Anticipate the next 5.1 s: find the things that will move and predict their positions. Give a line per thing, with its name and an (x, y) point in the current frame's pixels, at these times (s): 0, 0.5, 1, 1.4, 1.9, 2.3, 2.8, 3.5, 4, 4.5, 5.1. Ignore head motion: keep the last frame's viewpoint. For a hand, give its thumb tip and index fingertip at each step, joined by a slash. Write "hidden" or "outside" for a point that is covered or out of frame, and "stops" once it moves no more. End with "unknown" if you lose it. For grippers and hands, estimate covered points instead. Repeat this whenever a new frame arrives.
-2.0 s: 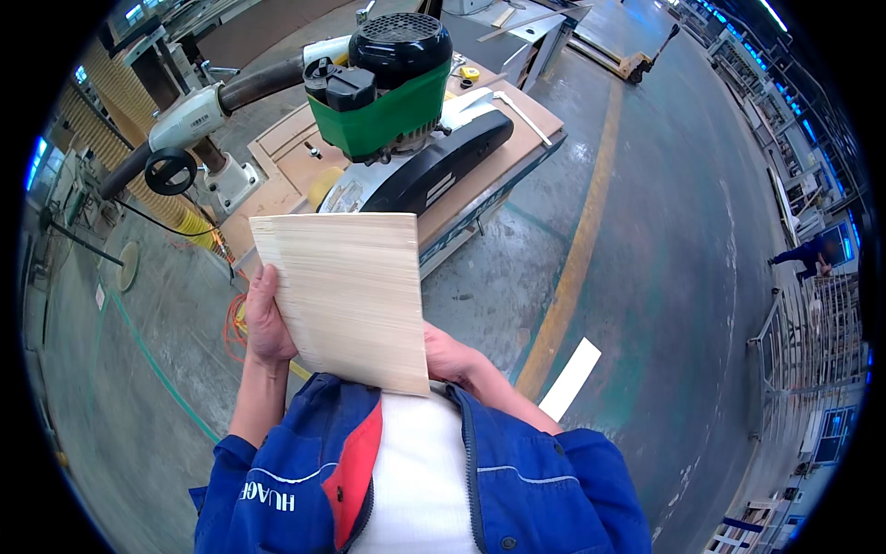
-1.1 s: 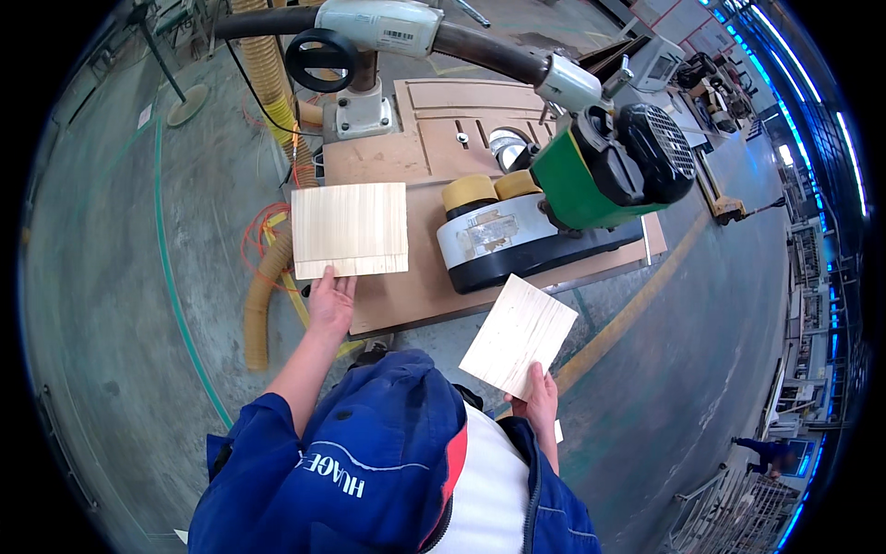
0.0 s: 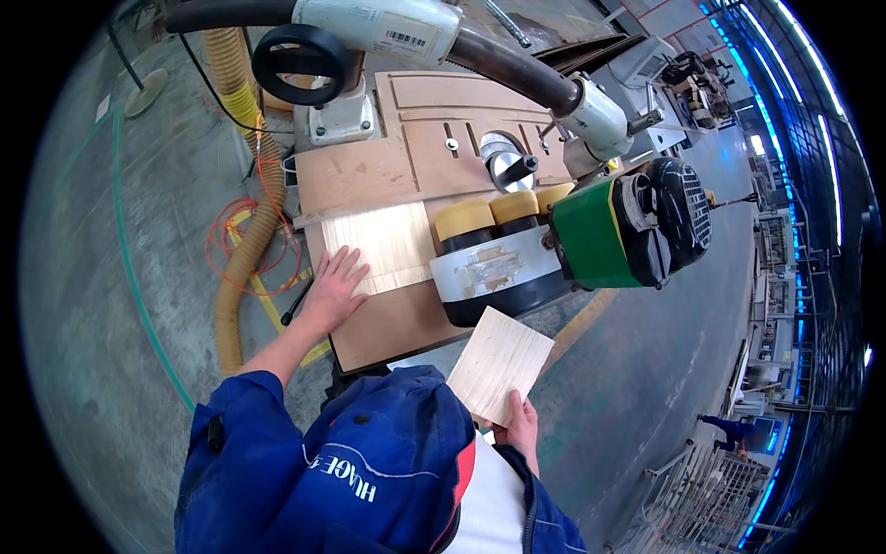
larger pale wood panel with milled edges: (379, 247) (400, 239) (417, 238) (420, 237) hidden hidden hidden hidden hidden hidden hidden
smaller pale wood panel: (500, 366) (498, 366) (497, 387) (525, 405) (574, 429) (587, 412) (645, 382) (673, 325) (678, 283) (680, 260) (703, 248)
metal vernier caliper: (629, 236) (629, 236) (629, 236) (629, 236) (629, 236) (629, 236) (629, 236) (629, 236) (629, 236) (630, 228) (705, 279)
left hand: (366, 298)/(368, 266) (396, 289)/(397, 258) (399, 286)/(400, 253) (399, 281)/(393, 256) (508, 386)/(505, 377) (583, 417)/(577, 406) (646, 383)/(636, 377) (682, 319)/(674, 315) (622, 260)/(618, 249) (621, 246)/(614, 249) (693, 287)/(690, 283)
right hand: (516, 391)/(503, 388) (514, 392)/(501, 390) (514, 415)/(497, 410) (535, 430)/(521, 421) (576, 448)/(566, 441) (587, 429)/(576, 425) (637, 402)/(635, 394) (674, 341)/(669, 336) (683, 296)/(678, 292) (686, 273)/(680, 269) (706, 262)/(700, 253)

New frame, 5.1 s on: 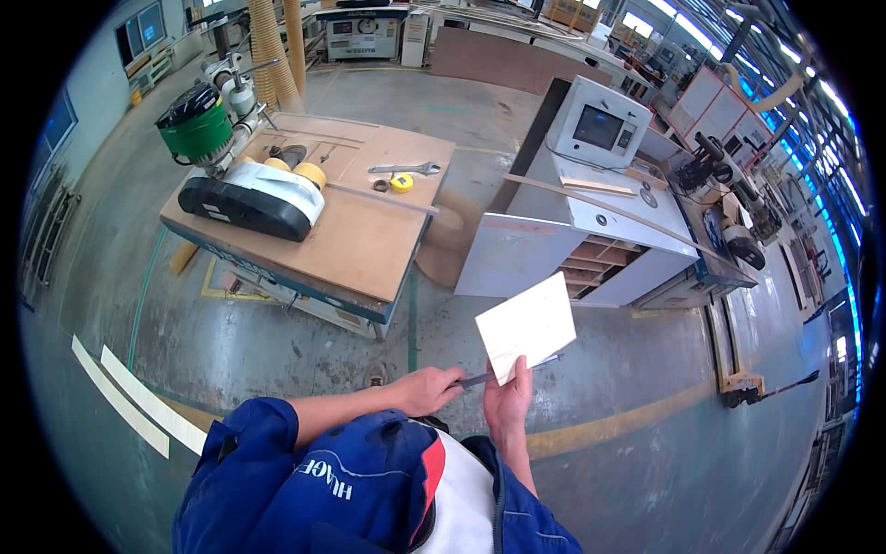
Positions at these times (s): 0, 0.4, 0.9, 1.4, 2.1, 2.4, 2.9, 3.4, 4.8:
larger pale wood panel with milled edges: hidden hidden hidden (325, 201) (332, 199) (335, 208) (344, 209) (357, 215) (549, 206)
smaller pale wood panel: (526, 327) (554, 353) (527, 410) (509, 444) (516, 437) (515, 438) (515, 432) (518, 436) (597, 310)
metal vernier caliper: (485, 378) (528, 413) hidden hidden hidden hidden hidden hidden (546, 343)
left hand: (462, 392)/(463, 383) (446, 385)/(445, 374) (303, 407)/(308, 410) (344, 338)/(343, 335) (355, 232)/(348, 214) (354, 225)/(344, 205) (364, 227)/(356, 204) (386, 243)/(380, 224) (516, 206)/(519, 215)
right hand: (527, 358)/(522, 339) (555, 378)/(552, 368) (494, 473)/(497, 476) (514, 471)/(517, 476) (528, 461)/(531, 471) (518, 455)/(521, 466) (512, 454)/(513, 468) (511, 456)/(512, 469) (599, 335)/(592, 327)

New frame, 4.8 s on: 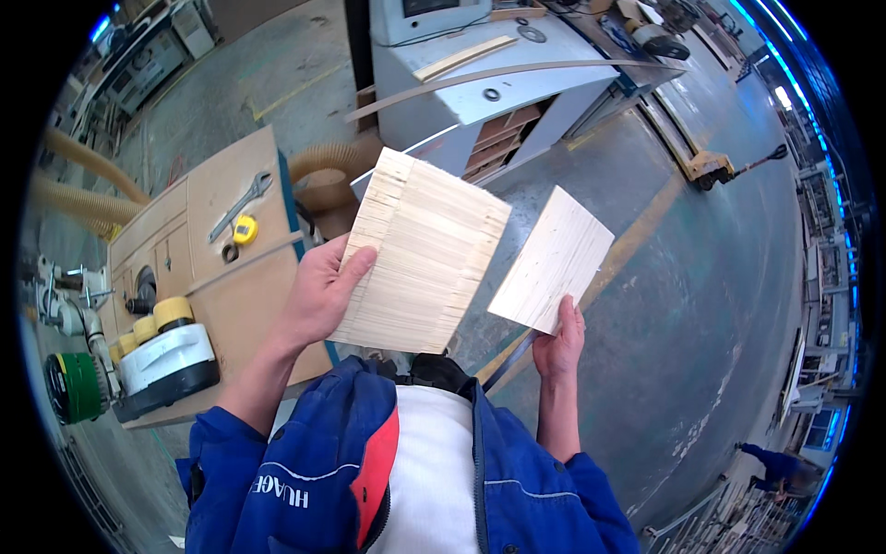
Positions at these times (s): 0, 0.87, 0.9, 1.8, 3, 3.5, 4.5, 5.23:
larger pale wood panel with milled edges: (421, 255) (548, 167) (550, 156) (693, 89) (655, 56) (643, 42) (630, 37) (642, 19)
smaller pale wood panel: (552, 260) (585, 145) (587, 137) hidden (642, 61) (630, 49) hidden (635, 19)
metal vernier caliper: (512, 360) (597, 216) (600, 209) hidden (674, 113) (670, 99) (661, 90) (664, 62)
left hand: (372, 252)/(386, 243) (521, 178)/(523, 191) (523, 172)/(525, 186) (691, 106)/(687, 101) (642, 62)/(636, 67) (635, 53)/(628, 58) (618, 40)/(608, 40) (626, 27)/(624, 29)
right hand: (569, 298)/(555, 283) (583, 200)/(577, 193) (586, 192)/(580, 186) (677, 137)/(661, 124) (670, 89)/(662, 92) (659, 72)/(651, 78) (645, 63)/(639, 69) (656, 43)/(652, 44)

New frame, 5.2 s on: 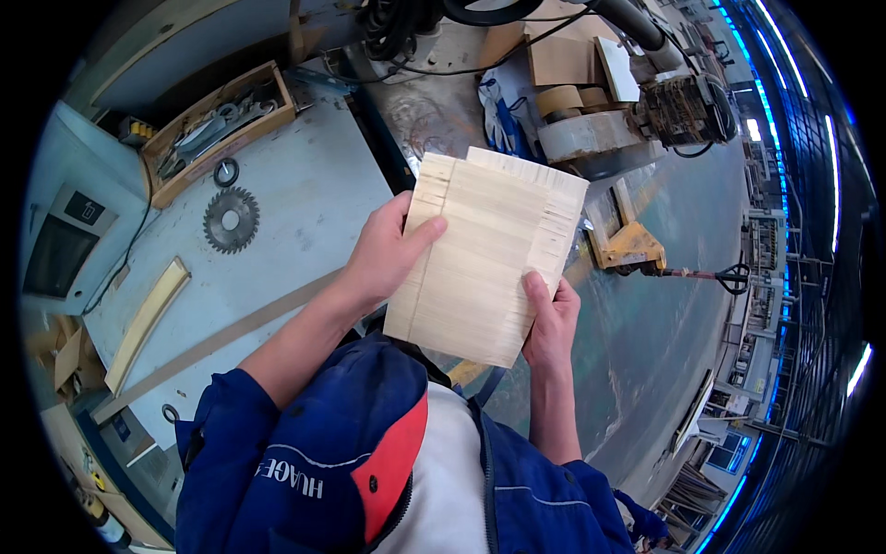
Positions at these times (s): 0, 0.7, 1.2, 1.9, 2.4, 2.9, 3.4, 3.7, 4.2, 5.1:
larger pale wood panel with milled edges: (478, 263) (482, 253) (342, 231) (301, 237) (343, 245) (393, 248) (417, 256) (424, 262) (507, 348) (584, 441)
smaller pale wood panel: (512, 162) (510, 160) (338, 145) (288, 175) (326, 176) (383, 160) (401, 177) (431, 181) (534, 247) (649, 400)
metal vernier caliper: (494, 381) (494, 373) (460, 258) (391, 256) (402, 218) (428, 282) (454, 346) (473, 380) (511, 445) (545, 499)
small flat brown wood strip: (120, 277) (120, 277) (120, 277) (120, 277) (120, 277) (120, 277) (120, 277) (161, 288) (476, 337) (579, 517)
left hand: (440, 222)/(444, 210) (431, 243)/(420, 206) (313, 238)/(313, 223) (280, 244)/(279, 235) (322, 259)/(321, 254) (341, 250)/(359, 259) (153, 268)/(145, 257) (133, 276)/(127, 269) (411, 302)/(434, 289) (541, 493)/(553, 492)
right hand: (532, 275)/(523, 261) (532, 270)/(522, 258) (443, 232)/(435, 227) (359, 245)/(365, 228) (384, 248)/(384, 238) (430, 251)/(424, 241) (448, 255)/(441, 248) (465, 266)/(458, 258) (548, 359)/(533, 346) (596, 457)/(591, 441)

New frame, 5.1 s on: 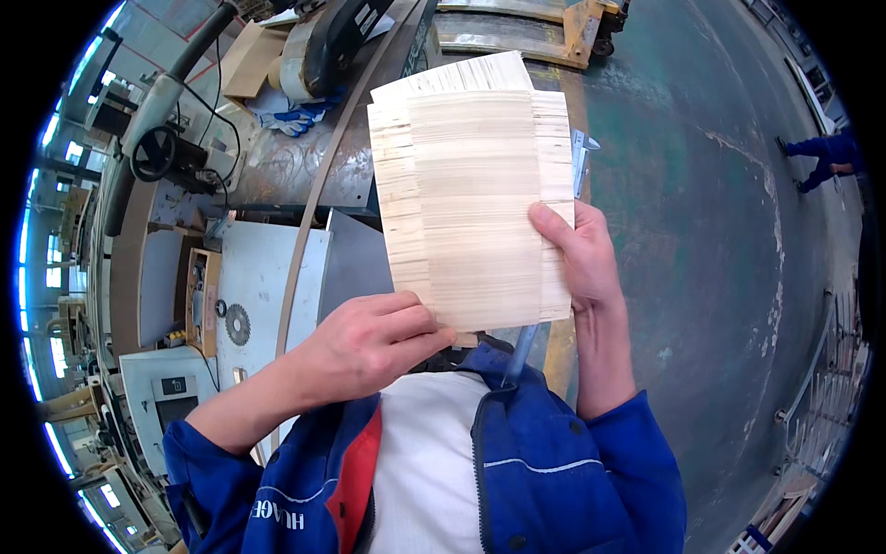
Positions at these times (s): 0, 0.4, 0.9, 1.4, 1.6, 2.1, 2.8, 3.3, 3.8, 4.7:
larger pale wood panel with milled edges: (475, 211) (471, 230) (482, 197) (477, 210) (491, 195) (516, 169) (468, 197) (499, 185) (481, 213) (346, 195)
smaller pale wood panel: (464, 76) (451, 88) (473, 67) (477, 76) (512, 70) (555, 48) (479, 60) (502, 59) (462, 70) (464, 162)
metal vernier caliper: (527, 339) (529, 353) (520, 335) (519, 346) (507, 335) (479, 315) (508, 341) (525, 328) (531, 346) (521, 242)
small flat brown wood strip: (460, 339) (396, 113) (459, 319) (345, 31) (400, 65) (432, 148) (378, 33) (460, 346) (280, 226) (226, 284)
left hand: (426, 331)/(445, 318) (371, 135)/(378, 118) (426, 327)/(442, 307) (340, 65)/(339, 49) (396, 95)/(391, 81) (433, 180)/(426, 175) (379, 81)/(381, 70) (432, 356)/(443, 347) (285, 236)/(290, 238) (285, 235)/(294, 221)
right hand: (534, 210)/(515, 200) (533, 218)/(514, 206) (539, 203)/(520, 192) (536, 208)/(519, 195) (543, 214)/(528, 196) (552, 196)/(544, 178) (530, 207)/(512, 189) (552, 200)/(536, 183) (550, 205)/(524, 194) (522, 198)/(491, 204)

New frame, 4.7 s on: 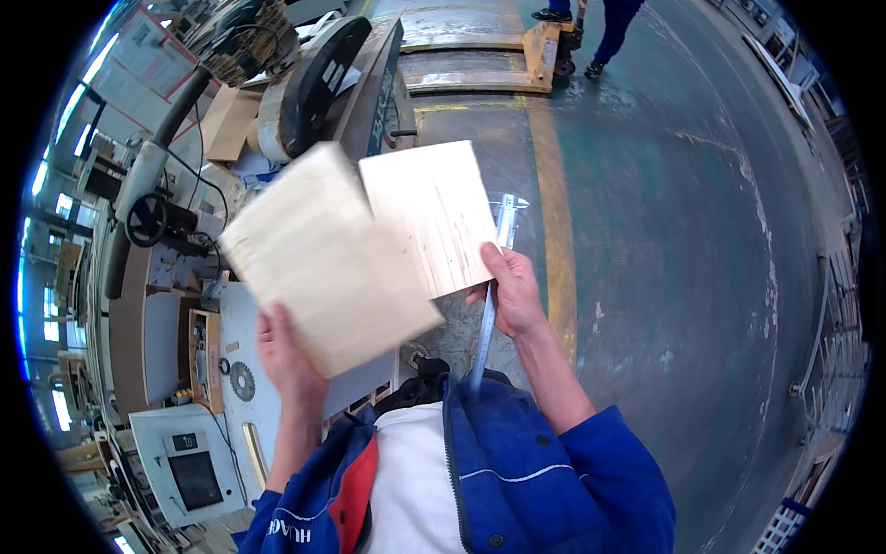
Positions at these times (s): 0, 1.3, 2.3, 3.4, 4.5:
larger pale wood panel with milled edges: (330, 260) (373, 253) (365, 234) (435, 252) (418, 288)
smaller pale wood panel: (432, 217) (434, 277) (394, 295) (459, 287) (442, 305)
metal vernier caliper: (494, 284) (557, 262) (512, 271) (530, 225) (514, 233)
left hand: (279, 303)/(285, 288) (385, 304)/(389, 293) (326, 308)/(331, 309) (380, 314)/(379, 279) (398, 346)/(376, 331)
right hand: (489, 243)/(463, 252) (505, 273)/(497, 260) (484, 266)/(487, 225) (521, 256)/(507, 230) (497, 269)/(490, 250)

